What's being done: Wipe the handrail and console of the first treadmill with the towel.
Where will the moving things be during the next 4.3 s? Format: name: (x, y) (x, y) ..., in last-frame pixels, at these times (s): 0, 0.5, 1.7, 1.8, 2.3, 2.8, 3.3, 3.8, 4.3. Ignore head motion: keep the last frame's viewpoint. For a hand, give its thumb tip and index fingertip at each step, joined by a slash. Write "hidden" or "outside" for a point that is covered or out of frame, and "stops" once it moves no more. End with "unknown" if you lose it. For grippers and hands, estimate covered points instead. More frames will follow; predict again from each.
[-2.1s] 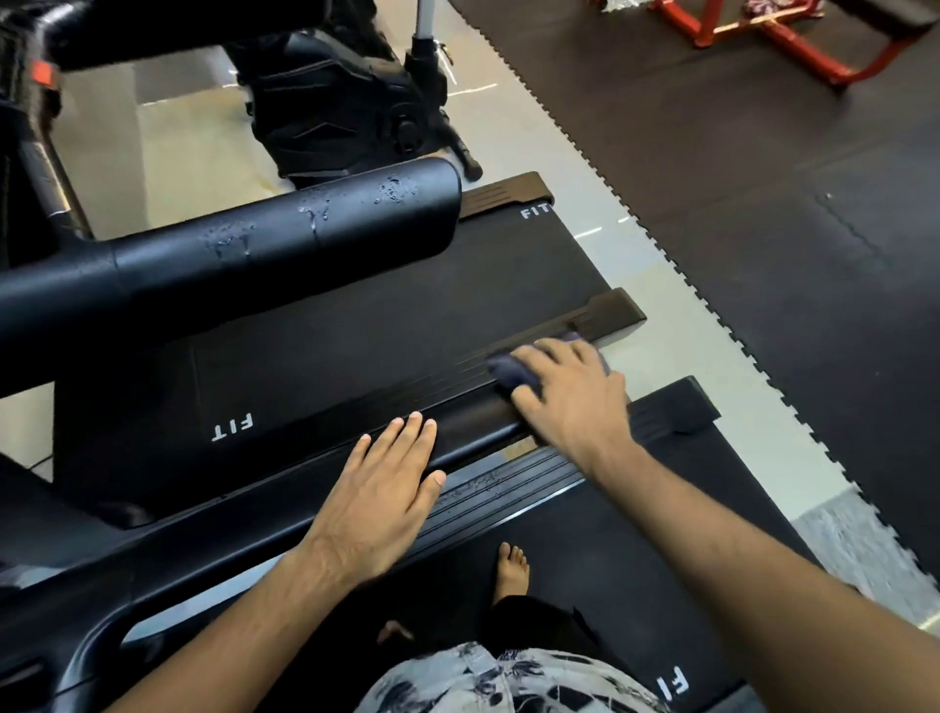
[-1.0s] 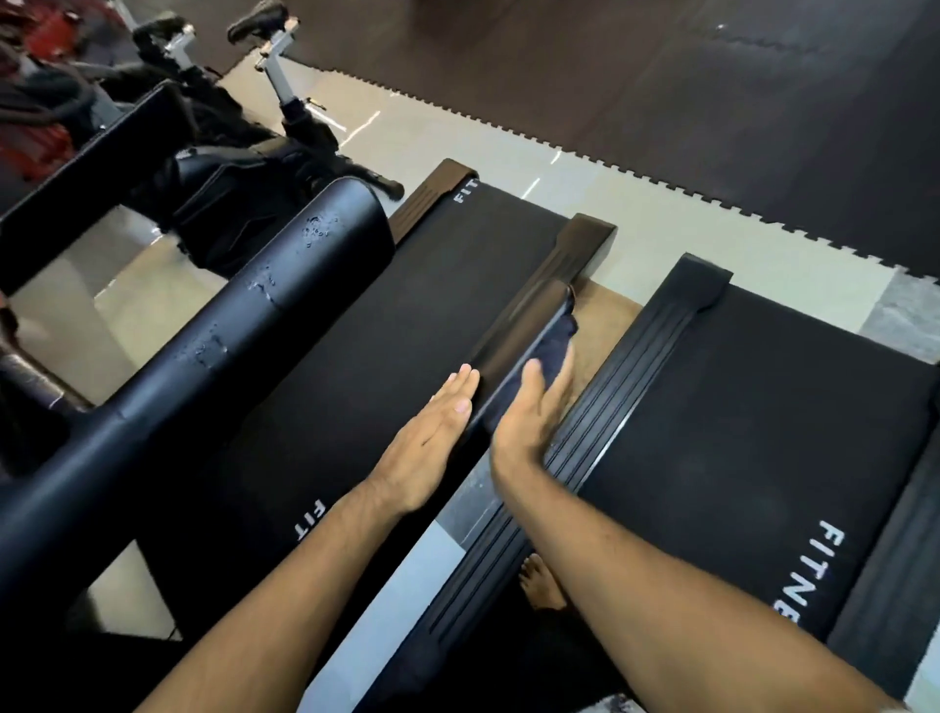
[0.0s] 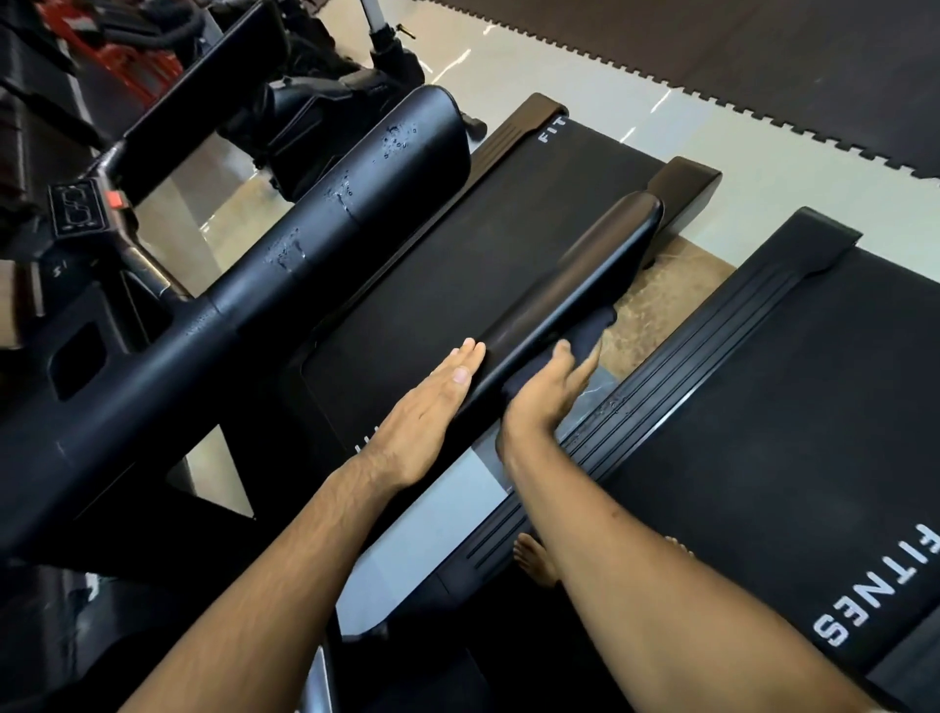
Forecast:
dark blue towel: (558, 350) (487, 398) (434, 461) (456, 450) (397, 501) (384, 543) (393, 564) (412, 514) (444, 480)
left hand: (463, 373)/(479, 350) (434, 394)/(450, 372) (358, 465)/(381, 440) (350, 473)/(373, 447) (305, 515)/(336, 484) (259, 559)/(301, 521) (302, 527)/(329, 490) (351, 499)/(360, 460) (379, 476)/(380, 439)
right hand: (553, 341)/(585, 332) (513, 382)/(555, 366) (451, 444)/(495, 431) (452, 443)/(489, 438) (408, 486)/(450, 470) (401, 506)/(409, 499) (413, 529)/(397, 569) (437, 472)/(410, 480) (457, 461)/(475, 452)

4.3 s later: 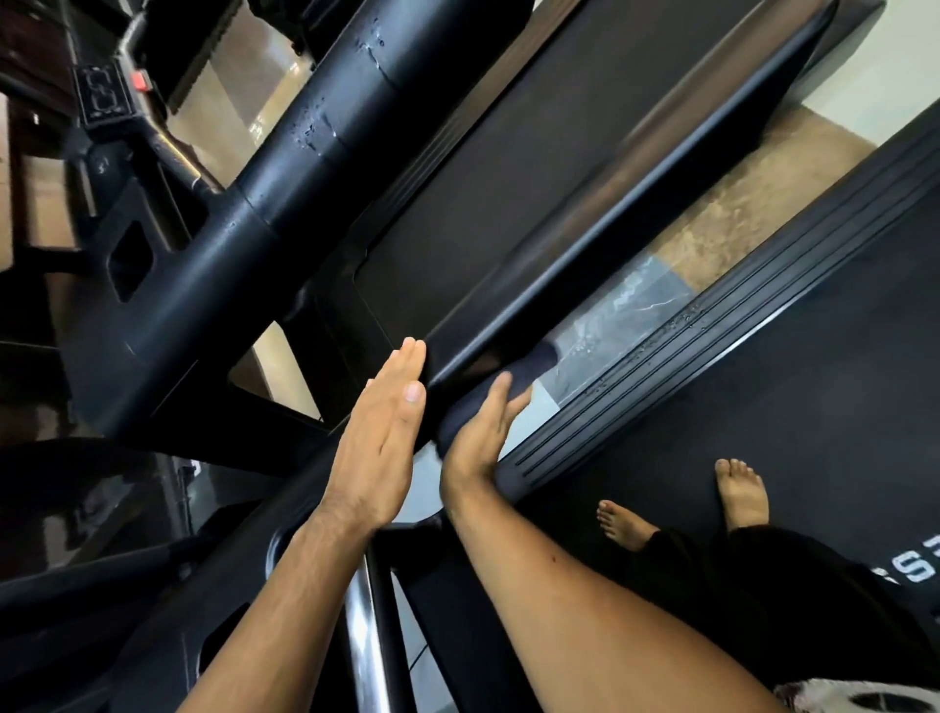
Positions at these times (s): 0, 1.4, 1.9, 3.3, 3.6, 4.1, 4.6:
dark blue towel: (492, 391) (612, 280) (605, 290) (512, 140) (291, 355) (169, 534) (163, 586)
left hand: (414, 384)/(417, 344) (511, 302)/(505, 257) (558, 268)/(547, 221) (452, 217)/(442, 184) (268, 404)/(268, 382) (155, 593)/(140, 590) (132, 629)/(109, 643)
right hand: (507, 372)/(528, 362) (624, 270)/(641, 269) (648, 252)/(660, 248) (520, 181)/(499, 57) (294, 374)/(266, 339) (166, 532)/(152, 527) (145, 601)/(151, 594)

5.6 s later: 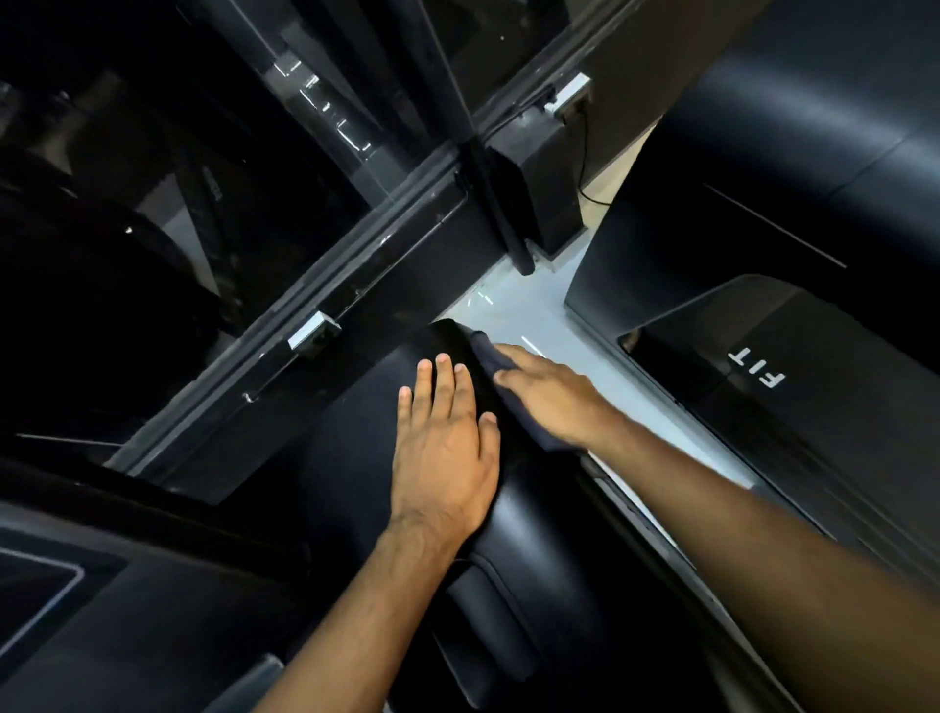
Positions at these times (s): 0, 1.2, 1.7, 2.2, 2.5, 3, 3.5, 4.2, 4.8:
dark blue towel: (508, 390) (566, 464) (626, 511) (653, 563) (714, 621) (784, 695) outside outside outside
left hand: (485, 404)/(456, 354) (552, 451)/(523, 391) (581, 490)/(550, 426) (631, 551)/(600, 470) (656, 583)/(624, 495) (728, 646)/(688, 553) (786, 710)/(737, 608) outside/(808, 683) outside
right hand: (505, 373)/(493, 352) (574, 441)/(556, 409) (624, 502)/(603, 471) (662, 557)/(643, 510) (705, 609)/(676, 550) (757, 678)/(725, 617) outside/(789, 673) outside outside

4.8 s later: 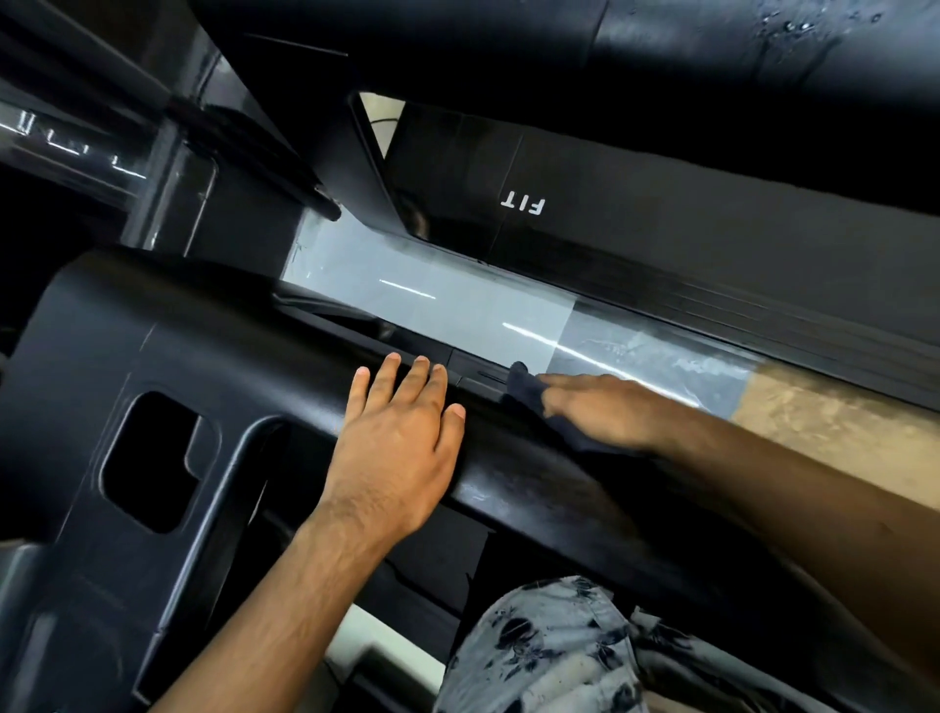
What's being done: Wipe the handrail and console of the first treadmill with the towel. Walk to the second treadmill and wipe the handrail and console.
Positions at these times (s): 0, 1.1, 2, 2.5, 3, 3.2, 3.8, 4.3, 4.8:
dark blue towel: (555, 415) (660, 486) (794, 537) (920, 564) outside outside outside outside hidden
left hand: (458, 404)/(443, 358) (588, 463)/(557, 402) (722, 520)/(665, 440) (850, 578)/(751, 476) outside/(817, 509) outside/(857, 529) outside outside outside
right hand: (538, 417)/(512, 403) (663, 483)/(619, 430) (790, 525)/(735, 467) (911, 544)/(848, 489) outside/(926, 552) outside outside outside unknown

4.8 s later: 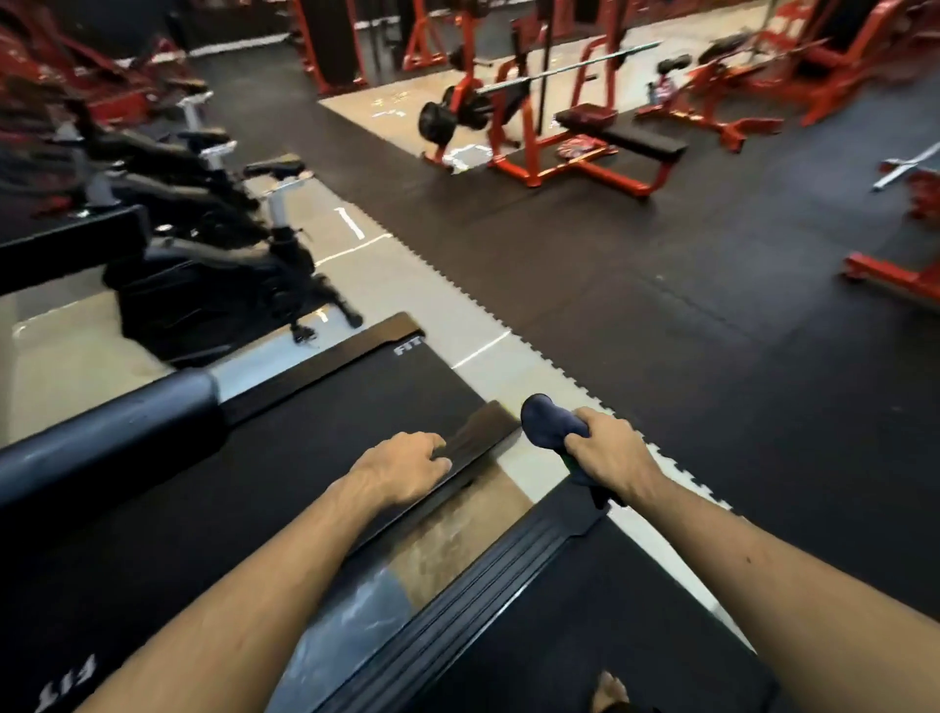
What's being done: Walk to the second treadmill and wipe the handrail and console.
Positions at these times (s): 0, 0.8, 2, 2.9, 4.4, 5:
dark blue towel: (560, 438) (871, 329) (660, 226) (393, 230) (99, 337) (166, 382)
left hand: (459, 452)/(456, 436) (745, 302)/(734, 303) (617, 232)/(606, 235) (407, 247)/(402, 255) (183, 313)/(186, 335) (195, 367)/(211, 393)
right hand: (600, 445)/(586, 440) (893, 333)/(885, 332) (664, 219)/(659, 219) (395, 223)/(388, 225) (82, 332)/(71, 338) (189, 362)/(195, 390)

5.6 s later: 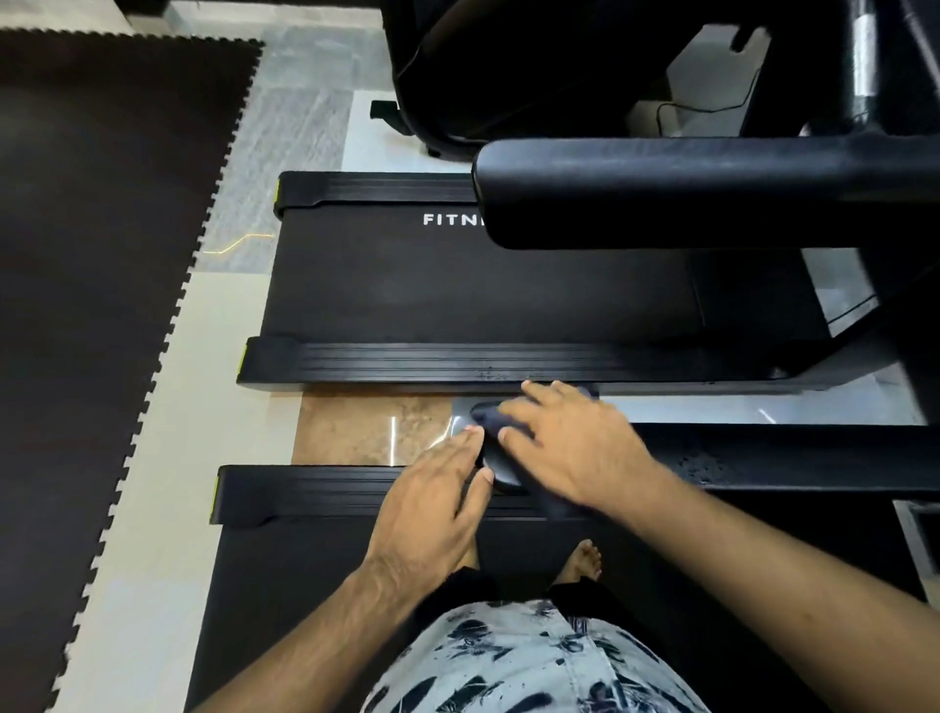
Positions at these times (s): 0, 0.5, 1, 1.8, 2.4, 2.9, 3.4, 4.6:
dark blue towel: (532, 434) (597, 426) (607, 435) (684, 437) (741, 440) (811, 429) (752, 431) (869, 443)
left hand: (488, 464)/(483, 417) (500, 460)/(494, 412) (529, 456)/(519, 411) (581, 455)/(572, 404) (632, 461)/(607, 413) (665, 456)/(642, 412) (709, 460)/(670, 414) (824, 456)/(785, 412)
right hand: (518, 417)/(514, 411) (541, 420)/(547, 411) (591, 421)/(592, 404) (633, 447)/(625, 418) (683, 452)/(667, 419) (763, 413)/(757, 396) (764, 443)/(740, 424) (849, 458)/(822, 430)

